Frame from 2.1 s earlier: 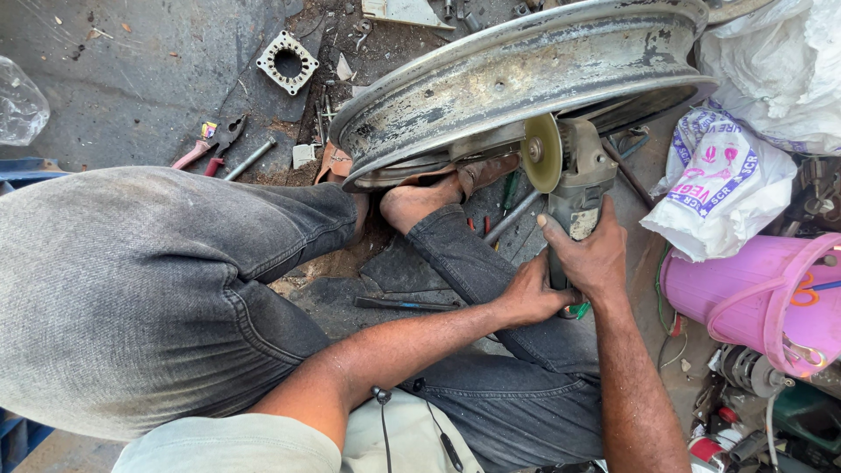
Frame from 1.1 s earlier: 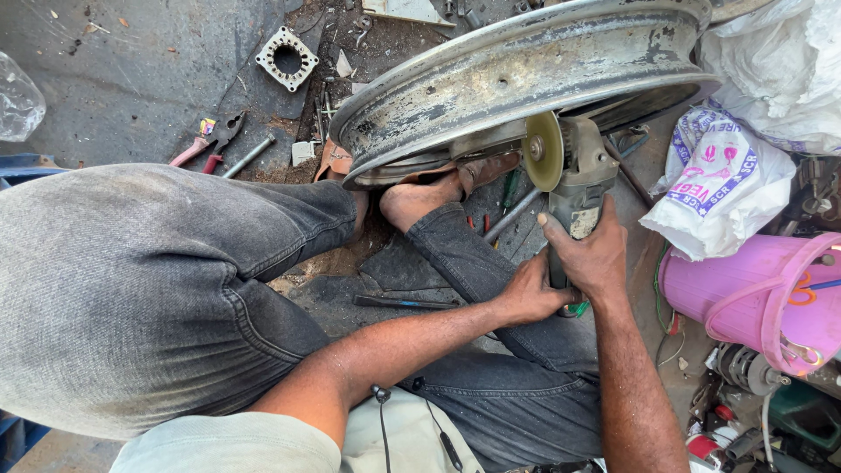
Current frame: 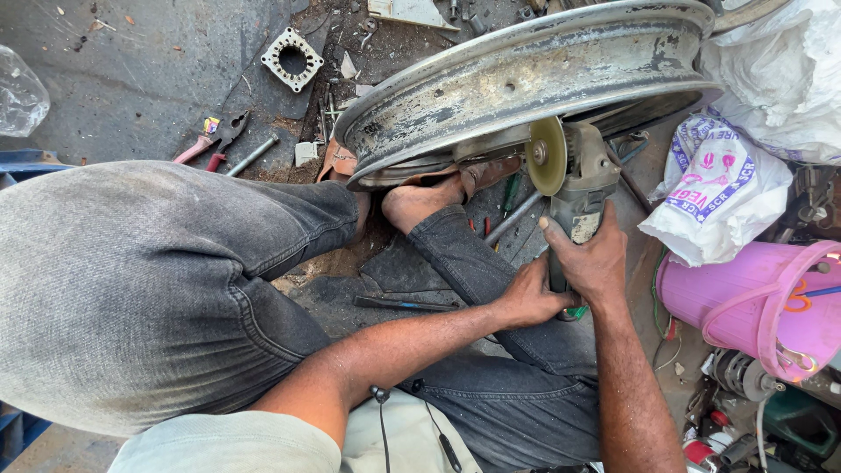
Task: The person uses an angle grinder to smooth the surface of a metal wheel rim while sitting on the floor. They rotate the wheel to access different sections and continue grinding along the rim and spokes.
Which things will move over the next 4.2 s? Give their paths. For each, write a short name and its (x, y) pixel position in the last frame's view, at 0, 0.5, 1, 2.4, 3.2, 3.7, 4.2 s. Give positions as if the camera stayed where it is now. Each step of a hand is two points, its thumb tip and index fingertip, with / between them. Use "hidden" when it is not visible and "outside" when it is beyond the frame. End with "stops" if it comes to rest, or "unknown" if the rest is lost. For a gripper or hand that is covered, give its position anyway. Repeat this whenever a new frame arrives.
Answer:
angle grinder with yellow-green disc: (578, 201) (579, 201) (579, 201) (579, 201) (581, 200) (581, 201) (692, 252)
left hand: (583, 304)/(564, 258) (582, 304)/(562, 257) (582, 304)/(562, 257) (583, 304)/(563, 256) (584, 302)/(565, 254) (583, 302)/(565, 254) (625, 341)/(629, 276)
right hand: (544, 222)/(577, 205) (545, 222)/(577, 205) (545, 222)/(578, 205) (544, 221)/(575, 206) (545, 220)/(577, 203) (546, 221)/(579, 205) (650, 271)/(674, 262)

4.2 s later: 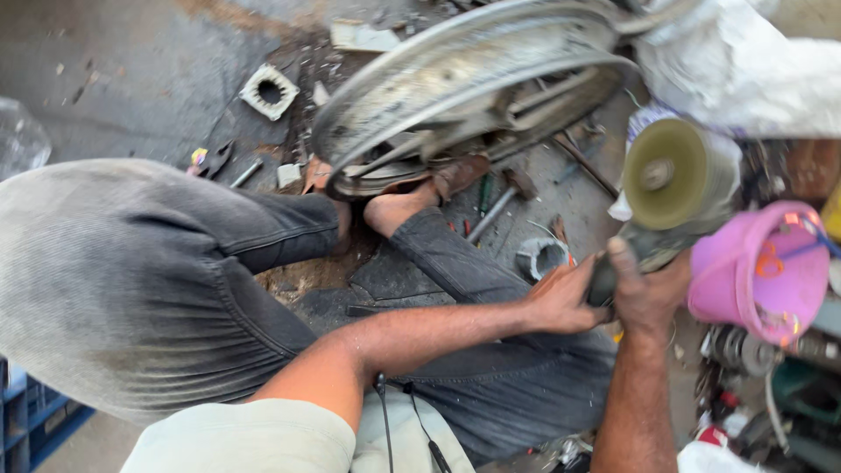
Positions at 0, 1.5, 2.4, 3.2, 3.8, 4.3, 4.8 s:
angle grinder with yellow-green disc: (653, 221) (577, 319) (575, 325) (599, 330) stops
spoked metal wheel rim: (470, 100) (470, 100) (466, 118) (426, 110) (437, 93) (416, 86) (399, 80)
left hand: (608, 316)/(603, 254) (484, 244)/(485, 212) (434, 142)/(396, 34) (409, 59)/outside (449, 4)/outside unknown
right hand: (613, 239)/(637, 230) (567, 323)/(575, 319) (562, 324)/(577, 333) (595, 267)/(612, 255) (551, 241)/(562, 224) (539, 230)/(548, 207) (482, 253)/(487, 239)

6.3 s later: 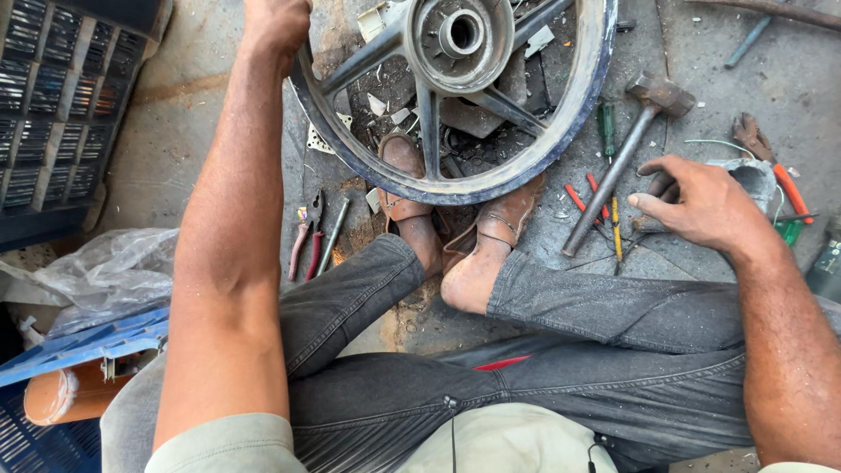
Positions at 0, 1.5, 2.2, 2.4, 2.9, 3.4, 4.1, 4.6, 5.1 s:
spoked metal wheel rim: hidden (443, 63) (437, 71) stops
right hand: (635, 202)/(647, 173) (624, 219)/(631, 185) stops

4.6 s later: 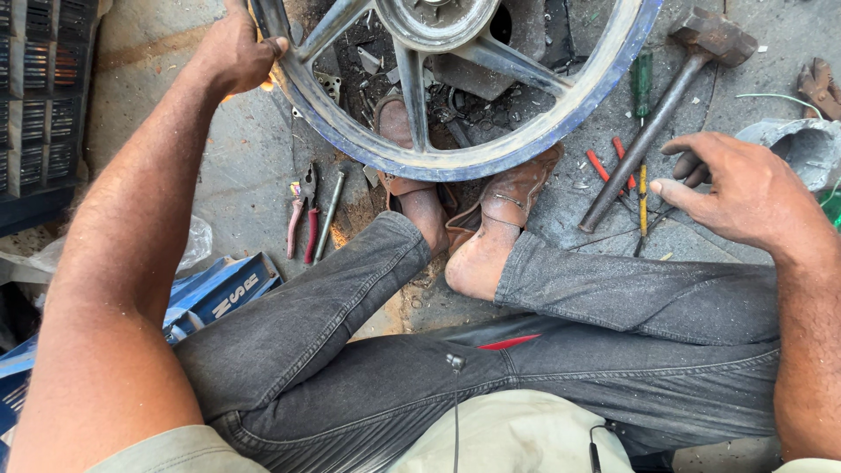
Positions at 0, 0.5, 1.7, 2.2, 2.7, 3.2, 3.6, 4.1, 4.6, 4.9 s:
spoked metal wheel rim: (440, 18) (439, 14) (437, 5) outside outside outside outside outside outside outside
left hand: (287, 36)/(241, 8) (286, 38)/outside (309, 83)/(300, 88) (378, 140)/(382, 159) (502, 208)/(479, 222) (337, 221)/(329, 210) (382, 232)/(389, 224) (403, 212)/(389, 193) (426, 157)/(427, 142) (510, 155)/(518, 124)
right hand: (661, 191)/(672, 152) (662, 189)/(672, 152) (663, 183)/(677, 146) (666, 177)/(684, 143) (667, 177)/(683, 142) (644, 193)/(655, 151) (649, 176)/(665, 132) (645, 179)/(658, 137) (630, 164)/(642, 137) (605, 160)/(626, 109)

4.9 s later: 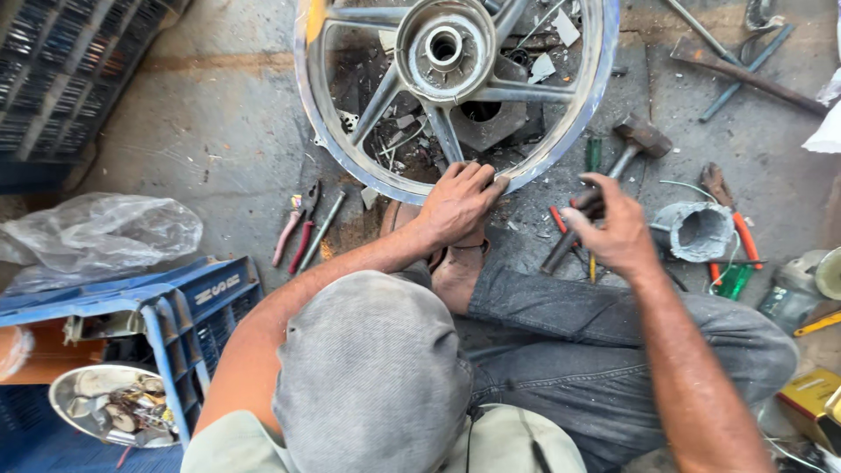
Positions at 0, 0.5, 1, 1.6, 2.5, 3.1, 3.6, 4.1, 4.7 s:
angle grinder with yellow-green disc: (802, 292) (802, 292) (802, 292) (802, 292) (802, 292) (802, 292) (802, 292) (781, 303) (838, 284)
spoked metal wheel rim: (448, 51) (446, 53) (452, 57) (478, 70) (489, 90) (489, 86) (468, 85) (461, 84) (490, 78)
left hand: (493, 201)/(501, 179) (372, 118)/(330, 93) (339, 92)/(310, 69) (380, 148)/(341, 110) (401, 183)/(376, 154) (380, 152)/(356, 123) (369, 173)/(356, 145) (355, 183)/(338, 159) (362, 172)/(360, 134)
right hand: (565, 214)/(581, 180) (516, 196)/(523, 172) (544, 176)/(553, 166) (578, 157)/(598, 145) (600, 176)/(608, 179) (578, 192)/(578, 199) (592, 210)/(604, 207) (743, 308)/(801, 317) (782, 290)/(832, 297)

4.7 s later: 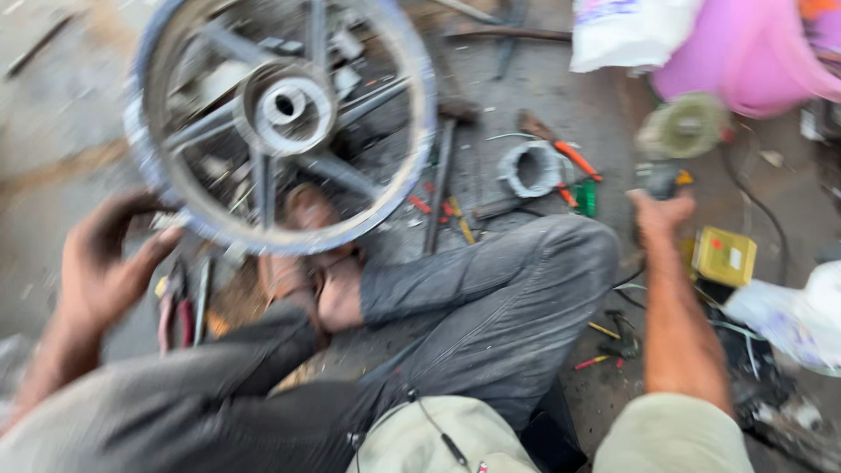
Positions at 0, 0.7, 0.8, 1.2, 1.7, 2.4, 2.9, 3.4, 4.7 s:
angle grinder with yellow-green disc: (664, 164) (656, 67) (633, 65) (621, 61) (598, 80) (615, 47) (530, 99) (472, 125) (429, 115)
spoked metal wheel rim: (284, 110) (284, 110) (284, 110) (284, 110) (284, 110) (284, 110) (302, 109) (280, 94) (274, 98)
left hand: (180, 235)/(165, 201) (563, 191)/(548, 98) (550, 183)/(527, 107) (559, 192)/(534, 134) (560, 206)/(530, 143) (335, 207)/(315, 198) (173, 108)/(153, 105) (135, 103)/(103, 66) (143, 133)/(118, 105)
right hand: (631, 187)/(669, 176) (585, 81)/(653, 43) (555, 89)/(605, 55) (672, 83)/(581, 75) (659, 88)/(571, 102) (577, 80)/(588, 58) (513, 121)/(522, 98) (463, 158)/(473, 132) (424, 144)/(429, 97)

